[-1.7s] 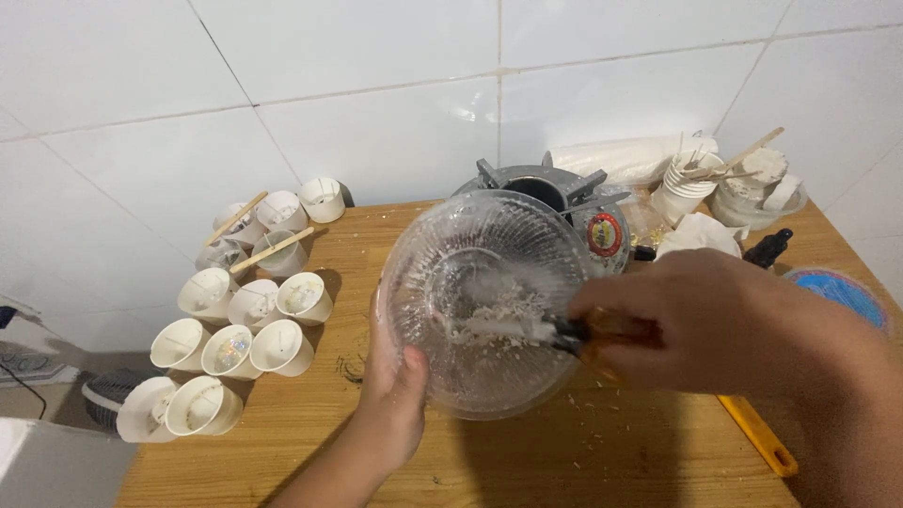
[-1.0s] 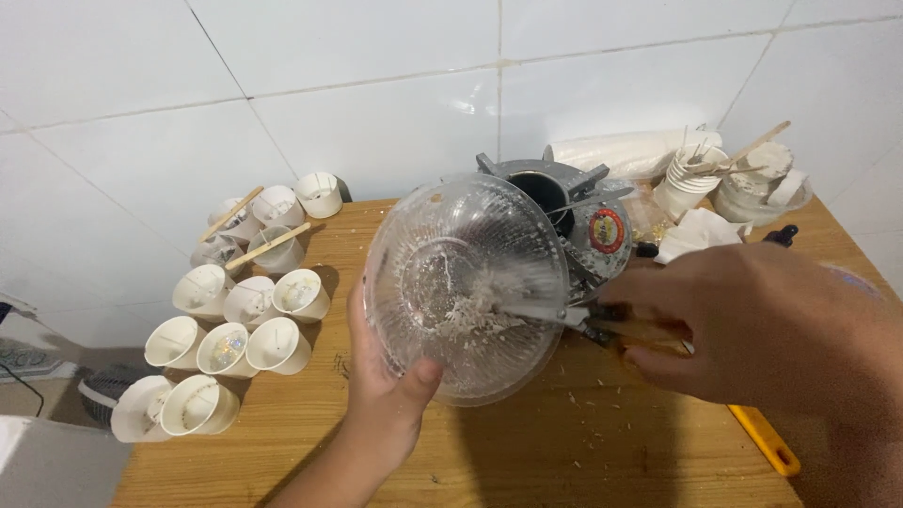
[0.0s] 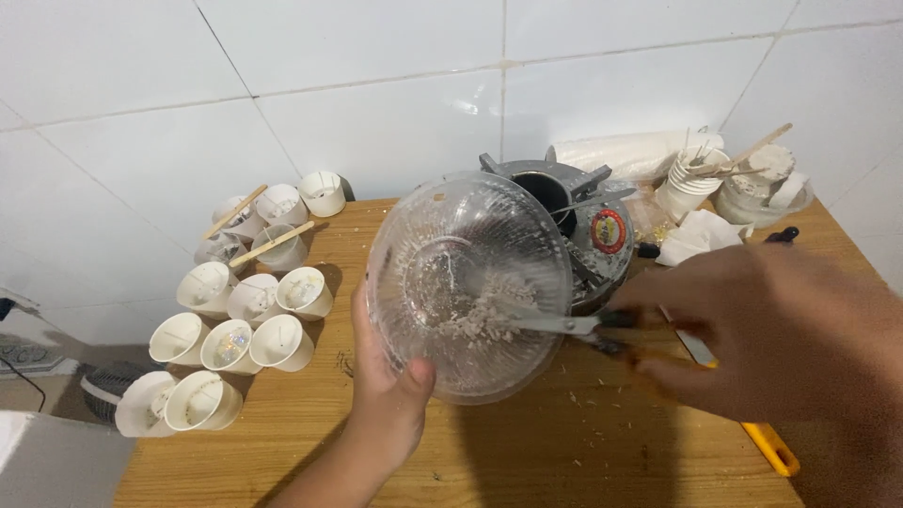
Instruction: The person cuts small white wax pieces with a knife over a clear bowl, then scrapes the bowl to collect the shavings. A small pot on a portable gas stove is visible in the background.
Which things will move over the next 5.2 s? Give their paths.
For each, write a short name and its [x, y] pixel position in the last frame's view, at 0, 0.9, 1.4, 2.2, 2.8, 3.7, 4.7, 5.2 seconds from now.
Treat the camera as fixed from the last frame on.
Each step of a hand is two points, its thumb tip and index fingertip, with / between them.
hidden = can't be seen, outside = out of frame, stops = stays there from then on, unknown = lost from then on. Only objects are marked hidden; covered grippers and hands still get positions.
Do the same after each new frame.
clear ribbed plastic bowl: [468, 286] [451, 281] [456, 285] [457, 281] [463, 282] [453, 278] [457, 282] [465, 286]
orange-handled scissors: [604, 329] [627, 338] [601, 344] [603, 340] [592, 337] [598, 338] [623, 340] [619, 342]
left hand: [419, 363]/[393, 258] [402, 361]/[373, 253] [400, 366]/[377, 253] [399, 364]/[376, 247] [404, 365]/[390, 256] [404, 377]/[370, 247] [390, 352]/[374, 251] [401, 351]/[390, 253]
right hand: [657, 367]/[604, 312] [679, 366]/[628, 315] [663, 368]/[661, 364] [660, 371]/[615, 331] [639, 368]/[608, 339] [665, 372]/[604, 326] [673, 367]/[618, 329] [661, 364]/[607, 339]

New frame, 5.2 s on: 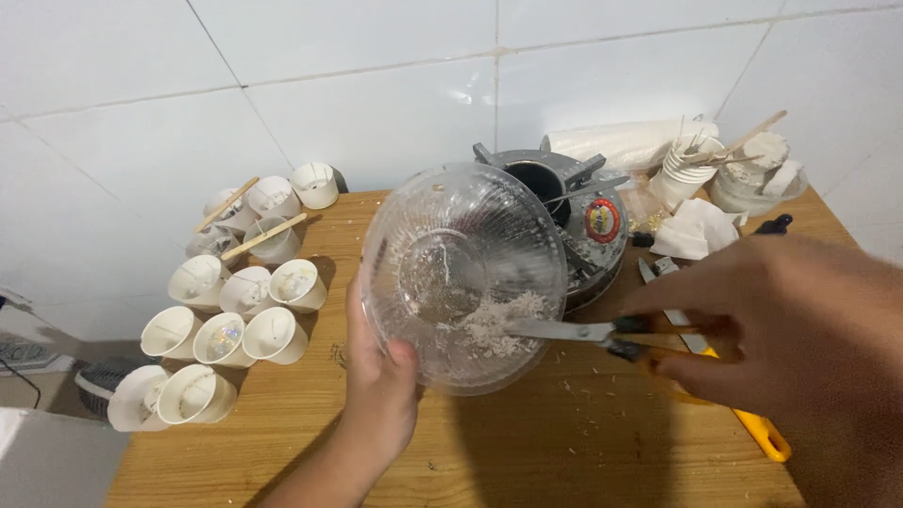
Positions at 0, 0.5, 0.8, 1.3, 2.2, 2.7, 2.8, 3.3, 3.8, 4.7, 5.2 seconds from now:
clear ribbed plastic bowl: [463, 278] [460, 278] [457, 279] [461, 278] [463, 278] [474, 280] [479, 283] [482, 271] [493, 283] [482, 289] [489, 269]
orange-handled scissors: [618, 334] [627, 329] [610, 338] [606, 346] [629, 330] [626, 323] [620, 322] [637, 302] [588, 299] [604, 311] [615, 311]
left hand: [397, 345]/[386, 246] [390, 337]/[381, 248] [391, 347]/[363, 248] [388, 344]/[381, 247] [401, 351]/[379, 245] [370, 338]/[374, 260] [351, 329]/[413, 263] [380, 319]/[439, 287] [526, 425]/[478, 313] [526, 423]/[447, 316] [478, 394]/[457, 326]
right hand: [661, 356]/[606, 331] [683, 349]/[620, 326] [668, 352]/[611, 330] [668, 380]/[609, 340] [687, 360]/[631, 333] [681, 358]/[633, 316] [675, 356]/[629, 308] [689, 343]/[647, 289] [645, 330]/[603, 230] [671, 331]/[609, 280] [678, 330]/[615, 292]

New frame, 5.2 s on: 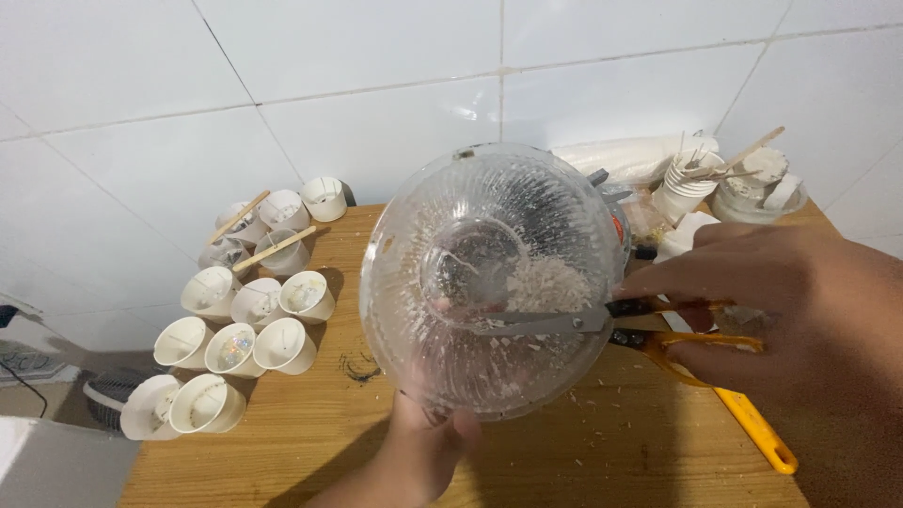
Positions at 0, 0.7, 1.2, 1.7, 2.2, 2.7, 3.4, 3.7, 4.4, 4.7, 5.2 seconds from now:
clear ribbed plastic bowl: [491, 281] [543, 342] [506, 302] [475, 284] [477, 284] [493, 297] [476, 287] [479, 291] [490, 302] [476, 289] [478, 290]
orange-handled scissors: [614, 322] [656, 326] [624, 305] [636, 328] [635, 334] [611, 335] [621, 359] [619, 349] [602, 362] [622, 364] [637, 357]
left hand: [479, 404]/[459, 337] [424, 380]/[479, 309] [476, 405]/[448, 313] [469, 375]/[393, 271] [471, 365]/[395, 268] [479, 383]/[406, 270] [467, 379]/[390, 271] [469, 376]/[391, 272] [459, 408]/[400, 278] [471, 377]/[385, 270] [460, 372]/[396, 273]
right hand: [675, 341]/[614, 303] [701, 347]/[668, 309] [686, 338]/[614, 228] [684, 361]/[632, 310] [692, 354]/[625, 327] [659, 371]/[607, 314] [674, 385]/[632, 373] [668, 382]/[620, 360] [655, 374]/[598, 355] [672, 393]/[629, 371] [686, 386]/[644, 379]

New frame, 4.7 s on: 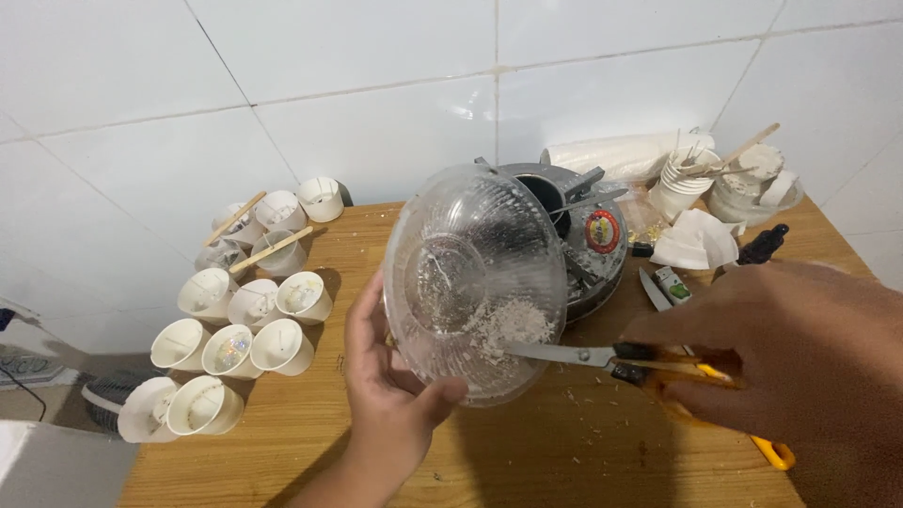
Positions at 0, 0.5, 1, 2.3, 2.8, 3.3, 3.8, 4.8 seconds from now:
orange-handled scissors: [622, 360] [638, 353] [640, 357] [660, 353] [654, 353] [659, 367] [645, 367] [642, 354]
left hand: [471, 374]/[384, 267] [460, 369]/[395, 270] [453, 366]/[394, 269] [447, 369]/[398, 267] [456, 387]/[399, 267] [452, 366]/[392, 269] [447, 361]/[391, 268] [444, 361]/[397, 269]
right hand: [673, 388]/[630, 366] [687, 381]/[645, 374] [687, 387]/[632, 365] [709, 388]/[698, 391] [694, 395]/[654, 344] [704, 402]/[670, 370] [695, 389]/[640, 367] [696, 377]/[650, 352]

